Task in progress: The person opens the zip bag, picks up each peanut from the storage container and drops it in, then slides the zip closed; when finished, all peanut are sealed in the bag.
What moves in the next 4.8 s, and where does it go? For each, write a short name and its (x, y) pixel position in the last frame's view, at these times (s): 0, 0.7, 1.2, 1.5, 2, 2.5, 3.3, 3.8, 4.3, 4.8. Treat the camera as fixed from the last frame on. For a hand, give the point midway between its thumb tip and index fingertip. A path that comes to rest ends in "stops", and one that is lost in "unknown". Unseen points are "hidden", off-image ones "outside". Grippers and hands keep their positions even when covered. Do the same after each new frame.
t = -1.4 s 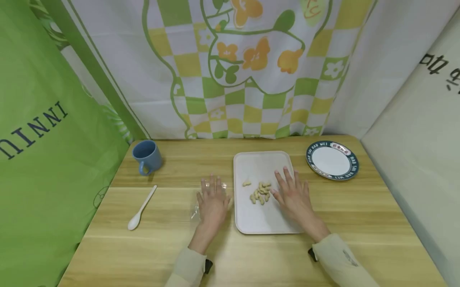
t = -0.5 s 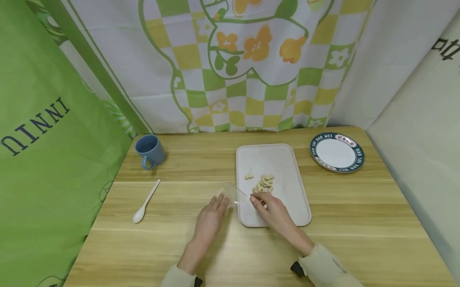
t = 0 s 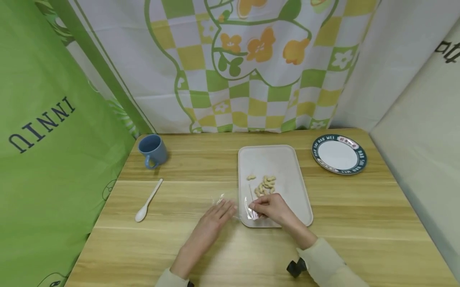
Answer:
left hand: (231, 213) (245, 206) (240, 209) (232, 214) (243, 205) (247, 203) (242, 197) stops
right hand: (254, 206) (247, 215) (246, 210) (253, 206) (246, 207) (251, 205) (278, 175) (273, 176) (274, 177) (269, 173)

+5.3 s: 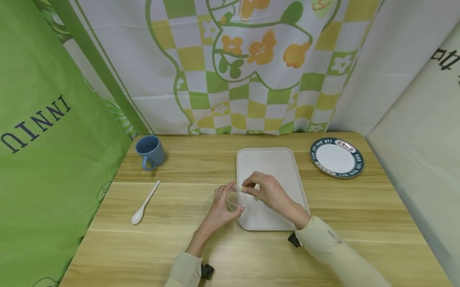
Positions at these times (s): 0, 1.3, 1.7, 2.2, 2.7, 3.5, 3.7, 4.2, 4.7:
peanut in shell: (250, 180) (250, 180) (249, 180) (249, 177) (237, 181) hidden hidden hidden hidden
right hand: (247, 188) (260, 176) (254, 180) (253, 176) (243, 181) (245, 180) (259, 171) (270, 184) (269, 188)

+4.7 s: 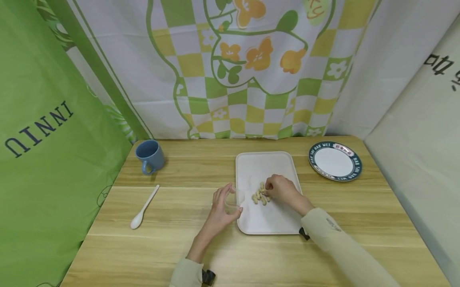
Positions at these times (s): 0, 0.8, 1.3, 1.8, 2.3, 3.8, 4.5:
peanut in shell: (266, 191) (262, 182) (251, 182) (238, 191) hidden hidden hidden
peanut in shell: hidden hidden hidden hidden hidden (268, 185) (242, 187)
right hand: (268, 191) (266, 180) (254, 181) (242, 191) (250, 183) (272, 181) (248, 186)

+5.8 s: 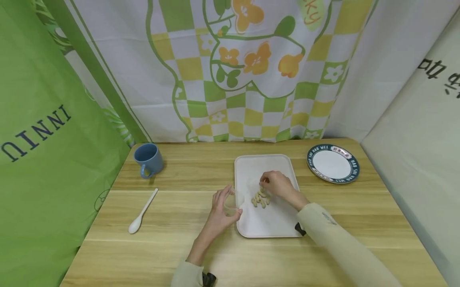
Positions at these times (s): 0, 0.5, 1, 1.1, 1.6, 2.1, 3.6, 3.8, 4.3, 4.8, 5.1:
peanut in shell: (262, 188) (261, 189) (263, 191) (263, 190) (253, 184) (241, 193) hidden hidden hidden hidden hidden
peanut in shell: (267, 201) (267, 201) (267, 201) (267, 201) (267, 201) (267, 201) (267, 201) (267, 201) (269, 201) (267, 193) (260, 189)
right hand: (263, 183) (263, 185) (265, 184) (265, 183) (257, 181) (245, 191) (271, 193) (270, 195) (273, 195) (269, 185) (265, 183)

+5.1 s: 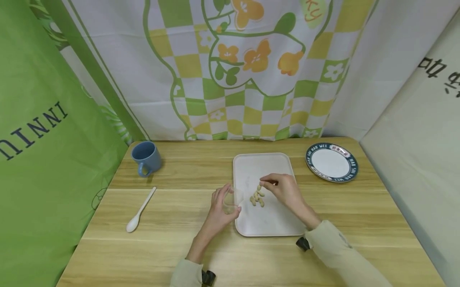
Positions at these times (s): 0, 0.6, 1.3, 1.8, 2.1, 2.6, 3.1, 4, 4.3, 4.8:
peanut in shell: (259, 188) (239, 195) hidden hidden hidden hidden hidden hidden hidden hidden
peanut in shell: (261, 194) (261, 194) (261, 194) (261, 194) (260, 193) (261, 192) (256, 184) (236, 194) hidden hidden
right hand: (264, 181) (244, 191) (244, 188) (262, 189) (264, 192) (267, 191) (261, 184) (240, 193) (253, 188) (258, 196)

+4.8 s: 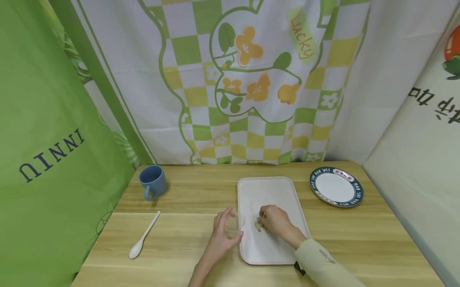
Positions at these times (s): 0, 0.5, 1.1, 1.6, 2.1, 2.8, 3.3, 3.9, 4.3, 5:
peanut in shell: (259, 220) (259, 218) (251, 206) (239, 210) (234, 215) hidden hidden hidden hidden hidden
peanut in shell: (257, 226) (257, 226) (257, 226) (257, 226) (257, 226) (257, 226) (255, 223) (252, 213) (247, 206) (236, 215)
right hand: (262, 218) (261, 215) (254, 203) (241, 208) (238, 213) (257, 212) (257, 220) (255, 212) (250, 203) (240, 215)

